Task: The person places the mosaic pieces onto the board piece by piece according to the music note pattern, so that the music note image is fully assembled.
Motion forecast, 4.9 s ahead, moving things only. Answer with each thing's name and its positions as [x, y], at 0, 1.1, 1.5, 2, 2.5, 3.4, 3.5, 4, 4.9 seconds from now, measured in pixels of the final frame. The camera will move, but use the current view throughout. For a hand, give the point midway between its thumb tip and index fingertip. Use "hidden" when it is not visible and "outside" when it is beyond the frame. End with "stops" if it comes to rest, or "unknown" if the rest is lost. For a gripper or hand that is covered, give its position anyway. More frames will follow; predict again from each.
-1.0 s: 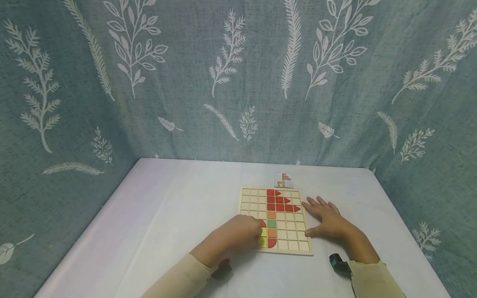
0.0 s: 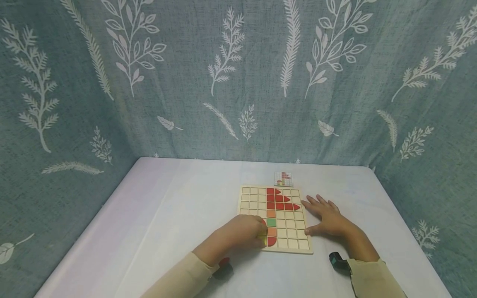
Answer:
red quarter-circle tile: [224, 262] [224, 262] [224, 262] [224, 262] [229, 260] [239, 235] [241, 229] [246, 220] [253, 221]
left hand: [256, 240] [223, 224] [221, 246] [214, 260] [220, 261] [232, 238] [235, 232] [240, 224] [248, 223]

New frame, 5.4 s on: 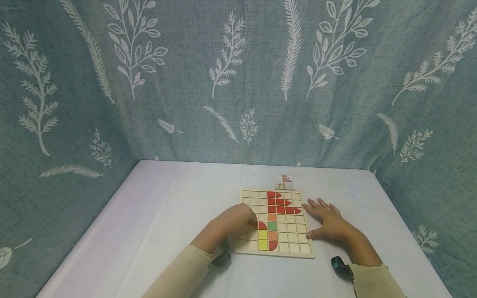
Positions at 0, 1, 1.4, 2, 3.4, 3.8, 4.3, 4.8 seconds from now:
orange square tile: [222, 237] [222, 237] [222, 237] [223, 236] [245, 232] [252, 234] [256, 233] [256, 234]
left hand: [249, 227] [235, 225] [219, 231] [214, 237] [237, 234] [246, 238] [251, 234] [251, 234]

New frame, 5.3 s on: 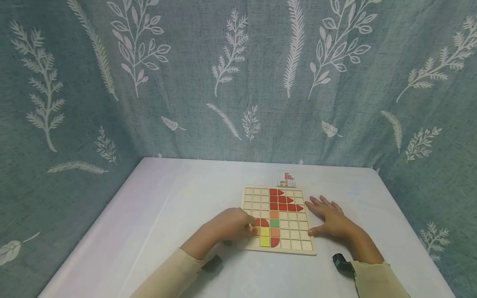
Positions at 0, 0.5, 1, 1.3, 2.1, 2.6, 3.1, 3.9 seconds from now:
green quarter-circle tile: [227, 243] [227, 243] [228, 240] [230, 239] [246, 238] [254, 240] stops
left hand: [247, 231] [227, 230] [222, 239] [221, 239] [240, 240] [248, 242] [245, 238] [247, 236]

